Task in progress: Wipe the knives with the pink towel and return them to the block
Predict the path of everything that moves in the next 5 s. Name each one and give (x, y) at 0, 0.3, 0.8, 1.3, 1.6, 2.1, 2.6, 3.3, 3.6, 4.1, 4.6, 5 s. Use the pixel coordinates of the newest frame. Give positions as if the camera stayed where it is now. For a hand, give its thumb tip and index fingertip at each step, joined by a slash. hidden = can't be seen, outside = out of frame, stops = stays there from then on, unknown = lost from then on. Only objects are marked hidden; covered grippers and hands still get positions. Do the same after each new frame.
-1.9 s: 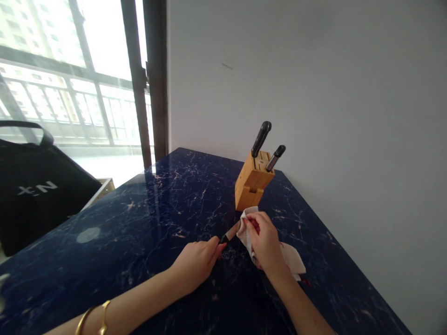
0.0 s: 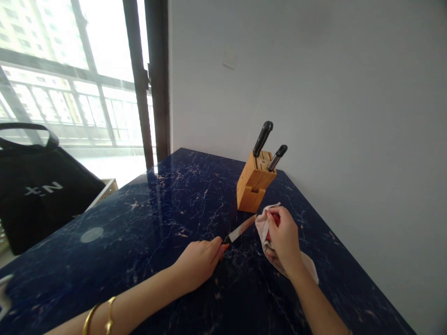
small black-handled knife: (234, 235) (231, 234) (232, 234) (230, 231) (226, 233) (226, 232) (224, 234) (225, 234) (226, 236) (230, 234) (229, 230) (227, 226)
pale pink towel with red pattern: (270, 248) (257, 246) (259, 247) (287, 256) (277, 256) (276, 256) (275, 257) (278, 261) (277, 260) (285, 260) (269, 255) (270, 251)
left hand: (225, 245)/(219, 255) (224, 243)/(219, 253) (225, 245)/(219, 255) (224, 240)/(219, 252) (224, 239)/(218, 248) (224, 241)/(218, 249) (224, 242)/(218, 249) (223, 241)/(219, 248) (224, 243)/(219, 249) (225, 244)/(220, 251) (223, 239)/(218, 241) (220, 236)/(218, 235)
right hand: (269, 213)/(267, 213) (254, 220)/(251, 221) (257, 216)/(254, 217) (246, 220)/(242, 221) (233, 229)/(228, 230) (233, 231)/(229, 233) (235, 231)/(229, 233) (236, 233)/(230, 233) (236, 232)/(229, 233) (245, 224)/(240, 224) (265, 214)/(262, 213) (269, 213)/(266, 211)

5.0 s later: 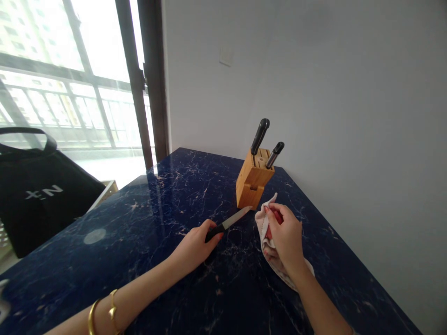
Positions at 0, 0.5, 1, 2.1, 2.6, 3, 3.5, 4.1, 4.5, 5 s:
pale pink towel with red pattern: (269, 248) (282, 256) (280, 257) (276, 257) (276, 257) (277, 257) (277, 257) (277, 257) (277, 257) (247, 259)
left hand: (220, 234)/(218, 233) (222, 235)/(223, 238) (220, 233)/(220, 236) (222, 236)/(221, 241) (221, 236)/(221, 241) (222, 237)/(222, 241) (222, 237)/(223, 242) (222, 237)/(222, 242) (221, 236)/(223, 240) (221, 231)/(221, 236)
right hand: (267, 210)/(265, 209) (247, 219)/(243, 219) (242, 222)/(239, 223) (236, 229)/(230, 230) (236, 230)/(230, 231) (236, 230)/(230, 232) (236, 230)/(230, 232) (236, 230)/(230, 230) (237, 232)/(230, 233) (239, 230)/(234, 231)

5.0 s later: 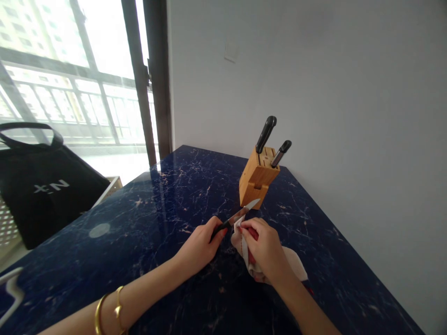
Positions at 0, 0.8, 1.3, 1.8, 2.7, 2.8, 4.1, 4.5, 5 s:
pale pink towel with red pattern: (251, 258) (281, 256) stops

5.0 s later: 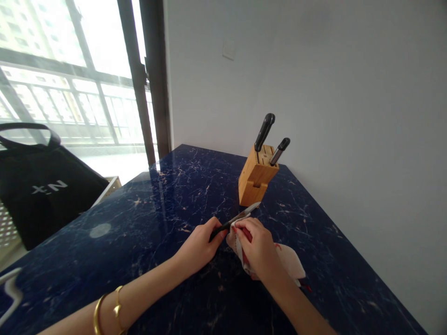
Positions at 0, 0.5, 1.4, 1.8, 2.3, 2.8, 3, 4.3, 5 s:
small black-handled knife: (232, 221) (232, 220) (232, 229) (229, 230) (232, 231) (231, 231) (234, 229) (231, 228) (230, 225)
pale pink towel with red pattern: (280, 255) (252, 254) (252, 254) (280, 254) (284, 256) (282, 255) (262, 251) (258, 251) (281, 255)
right hand: (239, 228)/(232, 228) (247, 223)/(242, 225) (244, 223)/(239, 223) (239, 227)/(232, 223) (244, 225)/(239, 225) (243, 228)/(238, 228) (256, 217)/(253, 217) (253, 218)/(249, 217) (238, 230)/(233, 232)

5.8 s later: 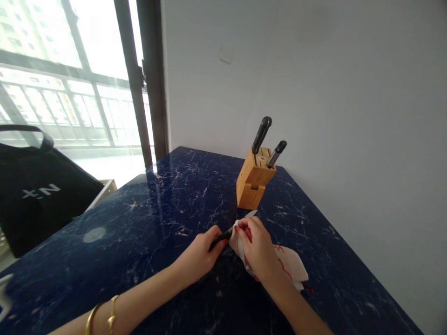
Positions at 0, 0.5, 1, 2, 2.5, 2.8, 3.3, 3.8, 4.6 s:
pale pink towel with red pattern: (280, 258) (261, 252) (266, 252) (279, 259) (279, 258) (280, 258) (279, 258) (278, 258) (265, 258)
right hand: (243, 227)/(239, 226) (254, 219)/(252, 219) (264, 213)/(262, 213) (237, 233)/(230, 234) (238, 234)/(230, 235) (241, 232)/(234, 233) (238, 233)/(230, 234) (239, 233)/(231, 234) (253, 220)/(249, 220)

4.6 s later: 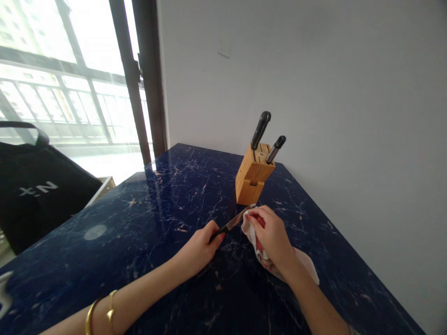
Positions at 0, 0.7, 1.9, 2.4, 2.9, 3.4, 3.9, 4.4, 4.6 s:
small black-handled knife: (229, 225) (229, 226) (229, 228) (227, 227) (228, 228) (228, 229) (230, 227) (226, 215) (231, 219)
pale pink towel with red pattern: (263, 252) (280, 255) (262, 249) (276, 253) (278, 253) (258, 250) (268, 248) (249, 252) (274, 255)
left hand: (223, 234)/(219, 240) (224, 235)/(219, 242) (224, 236)/(220, 242) (224, 236)/(221, 241) (223, 236)/(220, 242) (224, 236)/(220, 242) (223, 232)/(220, 242) (221, 230)/(219, 227) (226, 238)/(223, 234)
right hand: (252, 215)/(247, 216) (236, 229)/(228, 231) (256, 211)/(251, 212) (235, 227)/(228, 229) (235, 230)/(228, 232) (250, 216)/(244, 217) (263, 209)/(259, 209) (240, 218)/(236, 217) (231, 222)/(230, 224)

